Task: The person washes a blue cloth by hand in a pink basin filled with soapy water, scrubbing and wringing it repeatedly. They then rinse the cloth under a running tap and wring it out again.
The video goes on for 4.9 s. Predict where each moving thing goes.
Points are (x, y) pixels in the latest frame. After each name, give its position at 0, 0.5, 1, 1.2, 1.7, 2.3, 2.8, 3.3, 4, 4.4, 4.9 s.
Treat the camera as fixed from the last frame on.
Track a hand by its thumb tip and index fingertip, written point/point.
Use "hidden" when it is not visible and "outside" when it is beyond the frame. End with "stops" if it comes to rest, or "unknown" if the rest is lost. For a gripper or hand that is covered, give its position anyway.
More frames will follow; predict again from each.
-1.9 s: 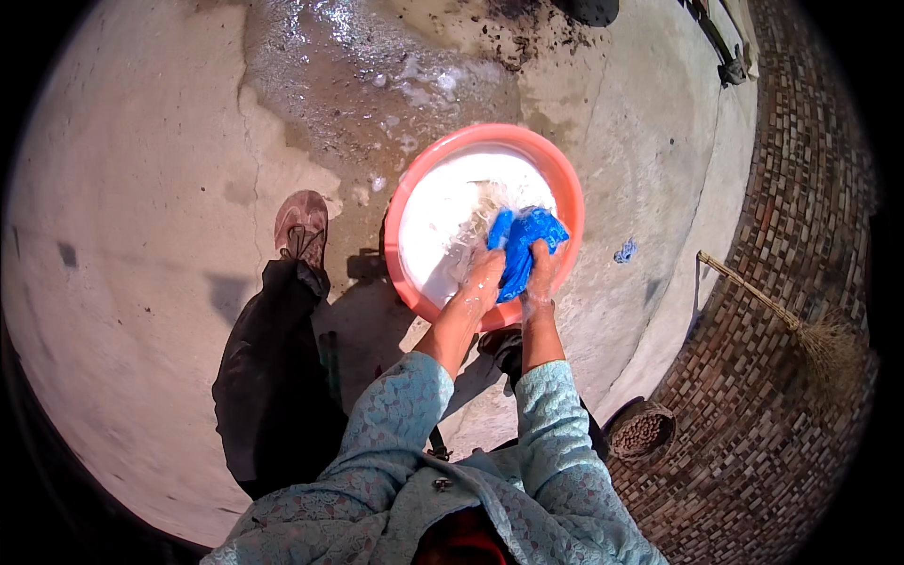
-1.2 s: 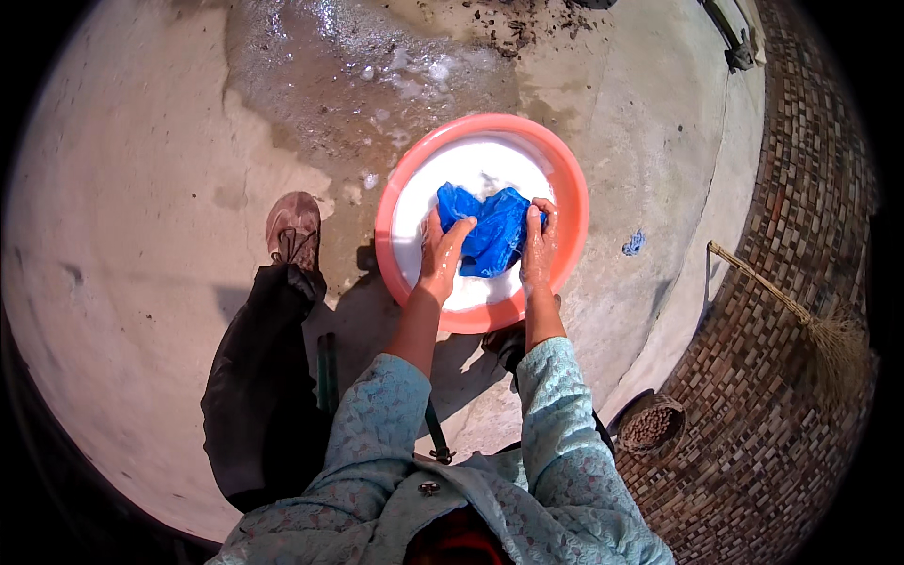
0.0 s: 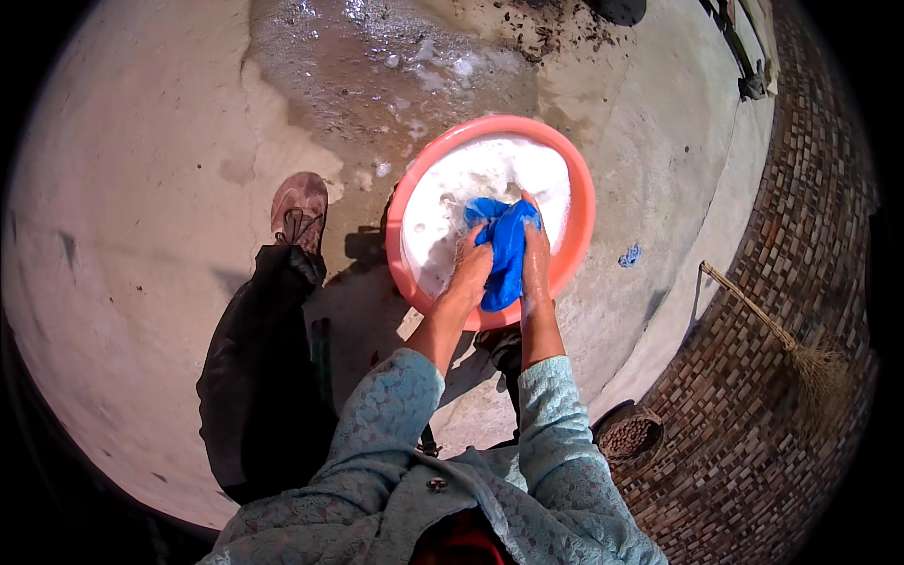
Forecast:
blue cloth: (504, 246) (512, 231) (500, 186) (475, 218) (510, 243) (480, 241) (490, 217) (483, 227) (474, 245) (468, 250) (468, 213)
left hand: (492, 232)/(493, 223) (490, 222)/(480, 221) (472, 229)/(438, 211) (468, 207)/(430, 203) (497, 228)/(504, 220) (484, 215)/(485, 211) (462, 237)/(437, 200) (478, 215)/(438, 201) (474, 204)/(487, 217) (467, 206)/(473, 205) (455, 224)/(420, 191)
right hand: (522, 223)/(521, 202) (540, 206)/(550, 198) (481, 240)/(478, 223) (488, 251)/(489, 232) (520, 220)/(523, 210) (475, 260)/(488, 252) (488, 235)/(504, 204) (501, 232)/(498, 225) (469, 268)/(480, 251) (471, 263)/(475, 246) (476, 237)/(497, 205)

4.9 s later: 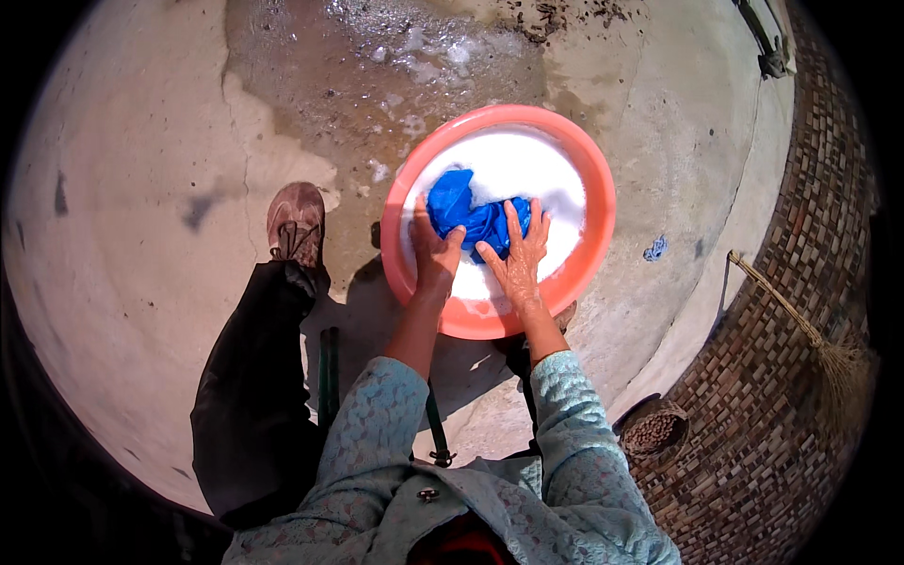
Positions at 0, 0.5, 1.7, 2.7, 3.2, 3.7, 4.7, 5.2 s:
blue cloth: (477, 216) (498, 236) (496, 238) (492, 250) (485, 239) (472, 239) (504, 230) (505, 258)
left hand: (463, 228)/(423, 195) (459, 194)/(454, 196) (487, 218)/(500, 216) (480, 207)/(487, 207) (485, 206)/(505, 213) (463, 222)/(481, 223) (482, 197)/(475, 197) (494, 205)/(512, 205)
right hand: (487, 242)/(509, 205) (527, 245)/(522, 223) (500, 225)/(513, 225) (494, 287)/(512, 267) (478, 283)/(496, 270) (456, 265)/(475, 251) (516, 262)/(526, 255) (518, 254)/(518, 237)

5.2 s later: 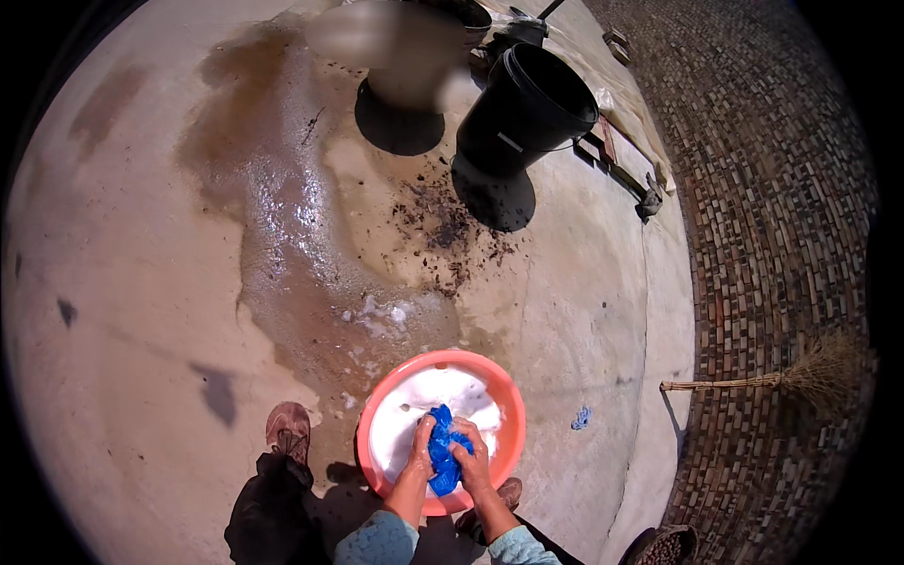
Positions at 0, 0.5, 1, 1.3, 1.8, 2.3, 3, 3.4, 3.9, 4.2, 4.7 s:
blue cloth: (445, 451) (418, 435) (433, 424) (433, 419) (449, 441) (436, 452) (419, 419) (446, 447) (524, 468) (543, 497) (529, 497)
left hand: (431, 418)/(445, 416) (416, 421)/(429, 417) (416, 435)/(391, 424) (421, 441)/(399, 428) (438, 438)/(448, 436) (426, 435)/(436, 429) (414, 443)/(391, 438) (427, 421)/(435, 418) (518, 462)/(525, 449) (540, 469)/(551, 460) (528, 472)/(536, 457)
right hand: (451, 444)/(450, 434) (411, 451)/(420, 438) (437, 440)/(446, 412) (438, 446)/(440, 426) (458, 442)/(466, 435) (439, 429)/(439, 442) (425, 446)/(437, 425) (465, 450)/(459, 439) (558, 445)/(541, 429) (576, 480)/(578, 458) (508, 534)/(546, 491)

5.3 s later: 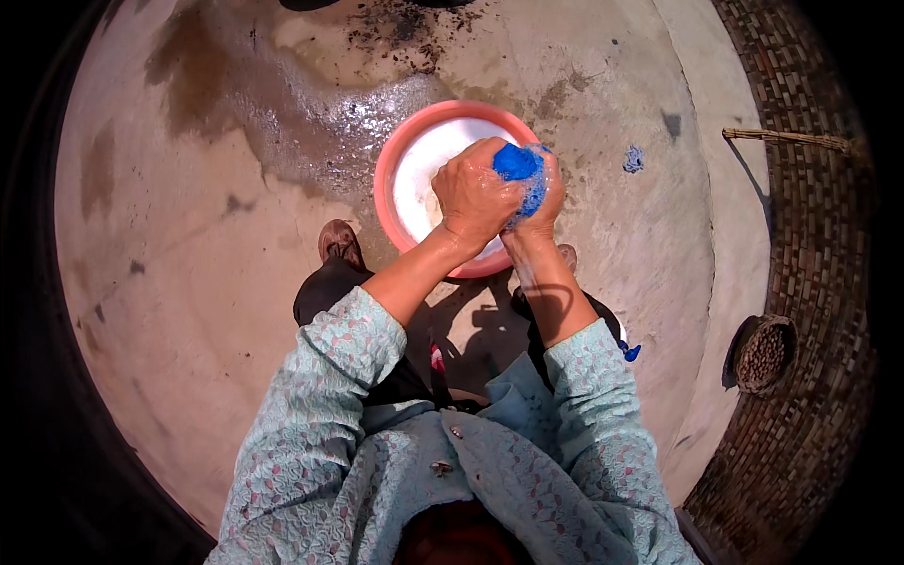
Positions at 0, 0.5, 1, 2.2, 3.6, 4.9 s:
blue cloth: (518, 172) (513, 196) (486, 217) (488, 235) (561, 163) (786, 260)
left hand: (521, 174)/(507, 165) (512, 198)/(496, 185) (486, 221)/(471, 198) (482, 238)/(470, 201) (241, 223)/(240, 196) (231, 50)/(244, 36)
right hand: (538, 149)/(525, 153) (522, 168)/(516, 178) (499, 195)/(488, 192) (517, 232)/(483, 242) (643, 118)/(583, 100) (818, 281)/(797, 260)

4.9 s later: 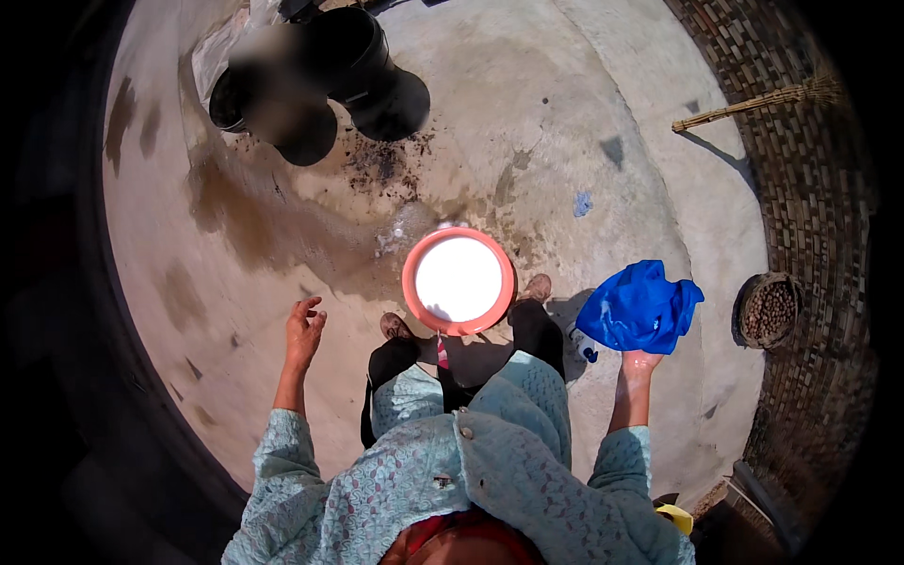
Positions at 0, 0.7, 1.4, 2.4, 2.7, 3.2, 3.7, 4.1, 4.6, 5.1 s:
blue cloth: (640, 309) (714, 149) (730, 53) outside outside (296, 19) (294, 26) (304, 26) (285, 19) (293, 22)
left hand: (322, 314)/(320, 300) (294, 323)/(289, 312) (337, 105)/(336, 99) outside (282, 19)/(294, 22) outside/(305, 5) (315, 0)/(312, 16) (309, 33)/(319, 59) outside/(274, 35) (307, 16)/(298, 30)
right hand: (673, 319)/(662, 301) (753, 154)/(731, 137) (757, 43)/(749, 52) outside outside outside (309, 16)/(315, 30) (307, 12)/(312, 18) (284, 11)/(296, 21) outside

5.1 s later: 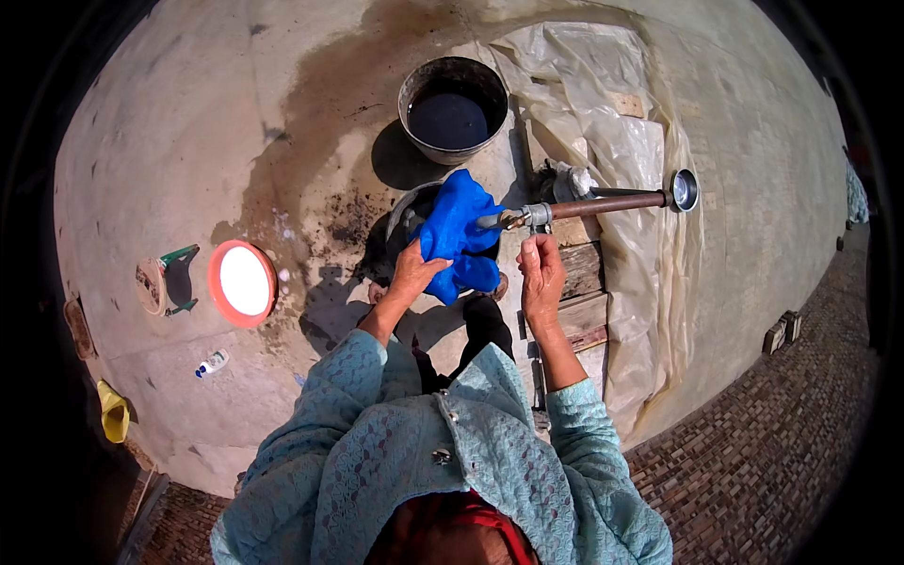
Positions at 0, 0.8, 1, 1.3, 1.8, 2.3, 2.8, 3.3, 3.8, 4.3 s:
blue cloth: (459, 237) (441, 219) (428, 197) (416, 170) (446, 192) (465, 226) (464, 222) (465, 225) (465, 223) (478, 264)
black plastic bucket: (421, 222) (421, 222) (421, 222) (421, 222) (421, 222) (421, 222) (421, 222) (421, 222) (421, 222) (434, 236)
left hand: (448, 261)/(441, 240) (436, 242)/(420, 225) (427, 224)/(410, 205) (411, 210)/(394, 181) (441, 237)/(423, 202) (455, 254)/(452, 223) (449, 262)/(465, 238) (453, 224)/(448, 212) (444, 216)/(443, 210) (399, 272)/(377, 265)
right hand: (525, 241)/(525, 247) (512, 211)/(516, 234) (510, 211)/(519, 237) (510, 211)/(518, 239) (510, 217)/(521, 235) (548, 230)/(536, 232) (487, 224)/(493, 210) (478, 240)/(477, 233) (487, 243)/(488, 230) (516, 282)/(508, 262)

